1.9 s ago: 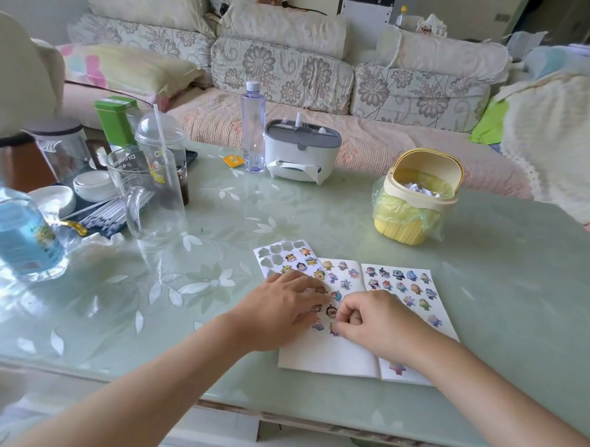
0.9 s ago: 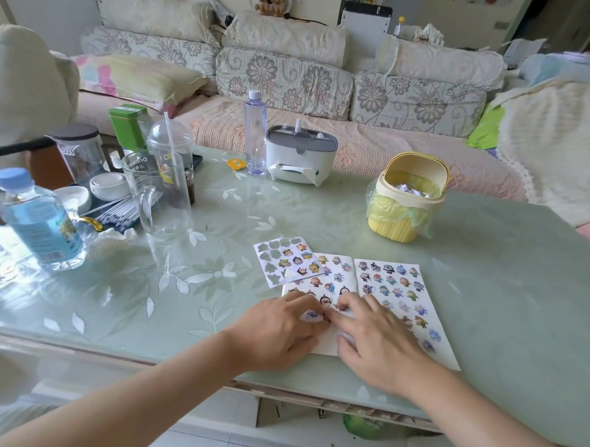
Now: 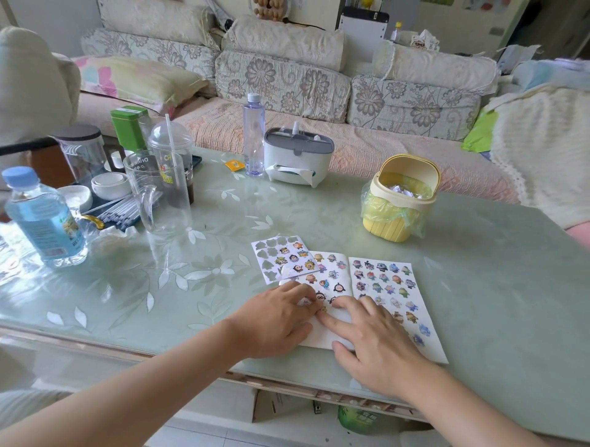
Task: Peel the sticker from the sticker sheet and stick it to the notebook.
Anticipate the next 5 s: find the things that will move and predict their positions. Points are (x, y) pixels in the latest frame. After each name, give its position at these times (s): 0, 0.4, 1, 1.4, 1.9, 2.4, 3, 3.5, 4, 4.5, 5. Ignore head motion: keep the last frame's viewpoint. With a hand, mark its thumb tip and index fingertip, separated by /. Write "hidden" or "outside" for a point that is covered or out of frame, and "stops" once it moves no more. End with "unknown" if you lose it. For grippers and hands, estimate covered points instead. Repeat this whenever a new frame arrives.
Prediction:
white cartoon sticker sheet: (285, 258) (285, 258) (285, 258) (284, 256) (285, 254) (290, 246) (288, 237) (291, 237) (291, 237) (287, 232) (286, 227)
left hand: (313, 320)/(324, 300) (313, 333)/(318, 317) (308, 322)/(317, 313) (277, 284)/(290, 266) (276, 265)/(284, 260) (301, 266)/(303, 279) (289, 249)/(295, 254) (293, 245)/(296, 252) (294, 245)/(300, 251) (297, 245)/(304, 252) (291, 236)/(298, 249)
right hand: (335, 339)/(317, 311) (328, 346)/(322, 312) (328, 323)/(321, 317) (315, 287)/(306, 276) (301, 272)/(297, 258) (315, 251)/(314, 251) (300, 247)/(296, 246) (300, 247)/(298, 250) (301, 244)/(301, 252) (305, 243)/(305, 251) (300, 238)/(297, 240)

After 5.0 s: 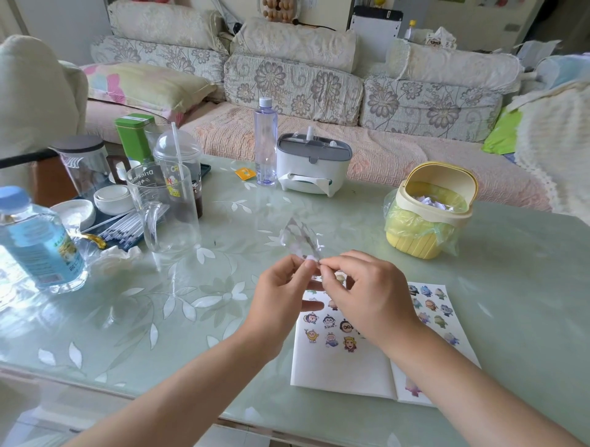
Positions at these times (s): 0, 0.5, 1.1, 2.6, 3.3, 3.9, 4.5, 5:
white cartoon sticker sheet: (305, 247) (303, 248) (308, 245) (289, 293) (284, 292) (306, 316) (294, 323) (281, 322)
left hand: (313, 261)/(321, 276) (320, 267)/(324, 279) (323, 263)/(325, 276) (306, 306)/(314, 280) (308, 303)/(313, 282) (314, 293)/(314, 302) (309, 302)/(322, 293) (302, 286)/(316, 277)
right hand: (325, 265)/(320, 266) (329, 269)/(329, 275) (327, 259)/(325, 267) (324, 299)/(326, 307) (322, 296)/(325, 301) (325, 290)/(329, 294) (327, 305)/(329, 312) (347, 297)/(329, 295)

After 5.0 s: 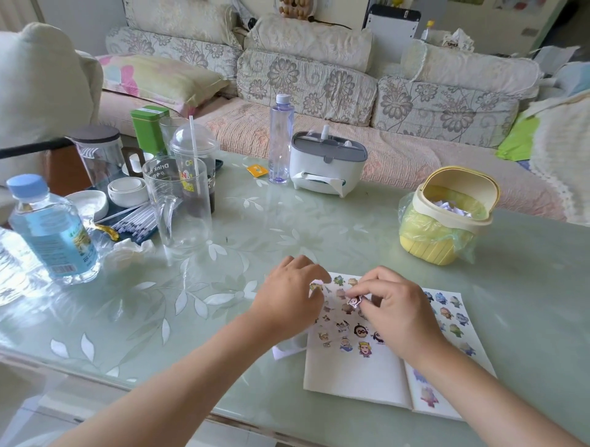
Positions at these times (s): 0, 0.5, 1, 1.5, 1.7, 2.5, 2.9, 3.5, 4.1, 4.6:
white cartoon sticker sheet: (309, 327) (362, 345) stops
dark-haired character sticker: (355, 301) (366, 281) (393, 277) (395, 295) (396, 304) (390, 297) stops
left hand: (316, 288)/(331, 279) (366, 282)/(364, 280) (390, 277)/(392, 278) (386, 291)/(394, 300) (387, 303)/(393, 315) (387, 294)/(385, 305) (378, 290)/(385, 302) (383, 293)/(385, 305) stops
right hand: (362, 301)/(345, 299) (379, 279)/(370, 278) (396, 278)/(395, 280) (405, 293)/(406, 303) (397, 302)/(401, 312) (394, 292)/(392, 303) (395, 290)/(385, 297) (392, 293)/(392, 306) stops

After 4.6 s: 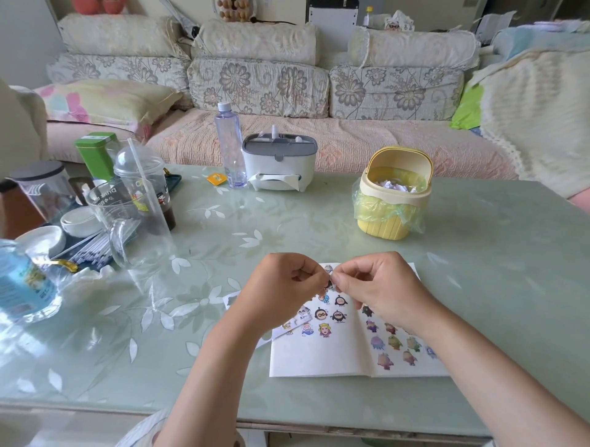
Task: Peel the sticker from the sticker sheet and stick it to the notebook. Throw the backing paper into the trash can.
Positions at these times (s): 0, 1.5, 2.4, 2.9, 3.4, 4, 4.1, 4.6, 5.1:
dark-haired character sticker: (330, 280) (336, 266) (341, 256) (364, 247) (344, 236) (332, 227) (331, 234) (334, 277) (337, 287)
small white backing paper: hidden hidden (344, 255) (368, 246) (388, 179) hidden hidden hidden hidden
left hand: (324, 276)/(326, 287) (330, 263)/(334, 268) (336, 256)/(339, 265) (359, 245)/(356, 255) (340, 233)/(338, 243) (330, 231)/(329, 240) (333, 239)/(332, 247) (323, 262)/(327, 274) (328, 291)/(328, 304)
right hand: (330, 275)/(332, 286) (342, 268)/(338, 274) (344, 253)/(343, 260) (370, 243)/(365, 250) (392, 177)/(391, 183) (350, 224)/(342, 210) (339, 251)/(334, 235) (338, 273)/(340, 283) (344, 285)/(337, 289)

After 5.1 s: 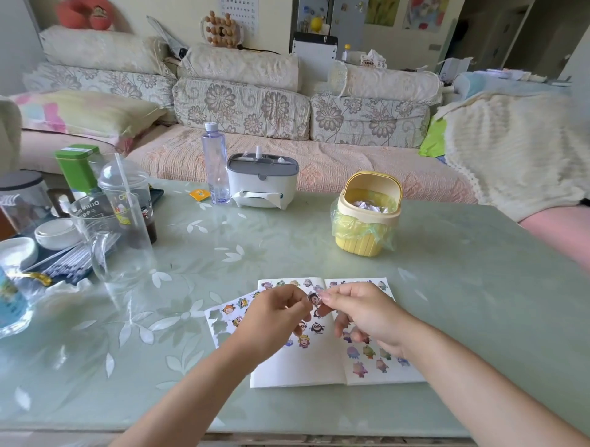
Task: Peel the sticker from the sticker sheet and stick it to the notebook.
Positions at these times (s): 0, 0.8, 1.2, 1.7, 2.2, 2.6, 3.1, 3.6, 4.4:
white cartoon sticker sheet: (235, 317) (248, 317) (223, 308) (226, 318) stops
dark-haired character sticker: (315, 299) (281, 343) (268, 356) stops
left hand: (307, 302)/(307, 315) (248, 329)/(258, 309) (262, 335)/(269, 311) (261, 338)/(266, 313) (258, 369)/(267, 348) (257, 387)/(263, 363) (256, 390)/(264, 364) (259, 395)/(268, 365) (255, 363)/(268, 354)
right hand: (322, 296)/(316, 300) (280, 339)/(288, 346) (261, 353)/(272, 355) (257, 357)/(271, 333) (288, 388)/(271, 367) (276, 388)/(259, 353) (280, 397)/(269, 371) (270, 390)/(259, 350) (276, 366)/(265, 349)

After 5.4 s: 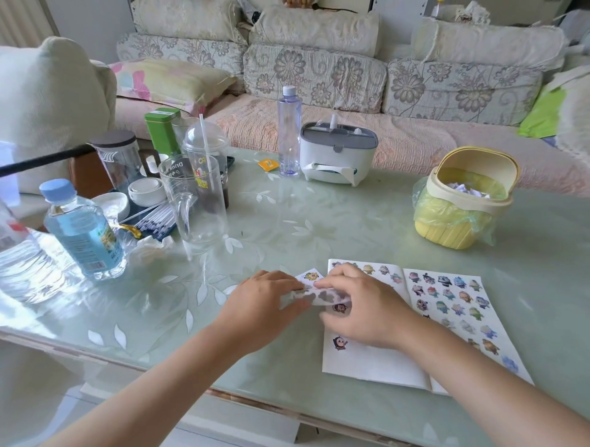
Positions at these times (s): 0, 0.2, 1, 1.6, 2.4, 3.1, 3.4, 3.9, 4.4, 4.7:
white cartoon sticker sheet: (315, 291) (328, 295) (335, 280) (353, 293) (364, 305) (357, 312) (352, 313) (323, 300) stops
yellow character sticker: hidden hidden (333, 246) (351, 252) (356, 257) (363, 252) (361, 254) (361, 252) (358, 255) (350, 248)
left hand: (312, 297)/(307, 286) (326, 303)/(316, 281) (326, 267)/(327, 268) (342, 269)/(348, 261) (346, 256)/(345, 259) (342, 261)/(350, 245) (340, 257)/(348, 261) (305, 250)/(302, 243) (351, 257)/(352, 248) (349, 249)/(349, 246)
right hand: (323, 310)/(312, 288) (355, 294)/(330, 287) (353, 259)/(342, 248) (360, 246)/(358, 253) (356, 258)/(358, 263) (354, 250)/(357, 270) (354, 253)/(352, 267) (361, 255)/(353, 249) (367, 256)/(351, 237) (365, 250)/(359, 254)

